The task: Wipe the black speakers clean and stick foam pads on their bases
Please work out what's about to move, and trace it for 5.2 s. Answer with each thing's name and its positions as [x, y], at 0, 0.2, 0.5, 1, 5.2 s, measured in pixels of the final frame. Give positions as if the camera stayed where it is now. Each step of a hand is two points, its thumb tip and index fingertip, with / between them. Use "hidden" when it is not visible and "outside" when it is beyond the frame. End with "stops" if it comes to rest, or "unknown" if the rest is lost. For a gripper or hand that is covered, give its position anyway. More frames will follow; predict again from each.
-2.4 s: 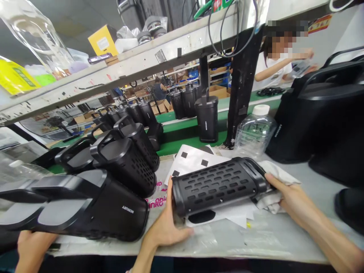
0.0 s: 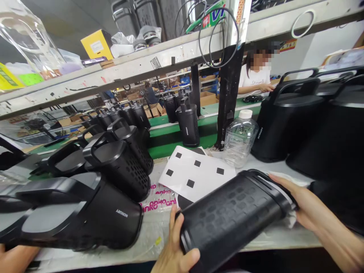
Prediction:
black speaker with handle: [236, 216] [242, 212] [249, 203] [231, 188] [188, 131]
white wiping cloth: [290, 190] [293, 180] [303, 149] hidden hidden
left hand: [195, 254]/[195, 249] [201, 253]/[184, 236] [223, 240]/[202, 204] [226, 212]/[192, 177] [198, 185]/[197, 173]

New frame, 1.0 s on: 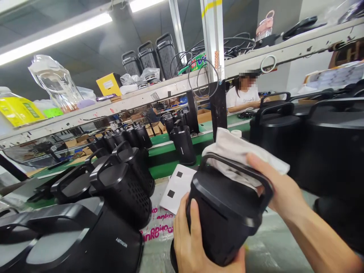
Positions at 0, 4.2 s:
black speaker with handle: [226, 211] [187, 150]
left hand: [227, 238]/[187, 200] [199, 208]/[198, 194]

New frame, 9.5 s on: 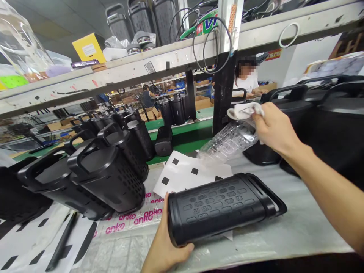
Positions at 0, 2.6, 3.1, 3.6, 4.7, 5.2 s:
black speaker with handle: [222, 207] [225, 202] [224, 203] [217, 207] [208, 202] [207, 203]
white wiping cloth: [245, 111] hidden hidden [297, 187] [239, 179] [232, 179]
clear plastic bottle with white cap: [229, 140] [236, 138] stops
left hand: [190, 243]/[169, 196] [176, 225]/[165, 203] [173, 225]/[163, 202] [157, 210]/[156, 195] [188, 232]/[162, 191] [188, 232]/[160, 191]

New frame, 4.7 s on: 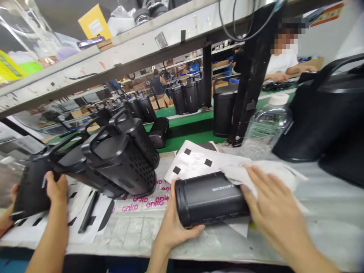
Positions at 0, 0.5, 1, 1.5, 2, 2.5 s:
black speaker with handle: [222, 197] [221, 198] [224, 195] [228, 192] stops
white wiping cloth: [264, 178] [255, 177] [245, 193] [265, 165] stops
right hand: [238, 190]/[235, 170] [217, 181]/[216, 173] [240, 207]/[222, 186] [269, 171]/[262, 168] [271, 174]/[263, 169] [270, 175]/[263, 173]

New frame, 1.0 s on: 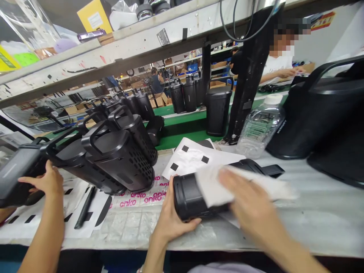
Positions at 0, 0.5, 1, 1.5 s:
white wiping cloth: [242, 186] [261, 160] stops
right hand: [237, 198]/[220, 179] [264, 165]/[258, 163] [266, 168]/[258, 164] [265, 169]/[258, 167]

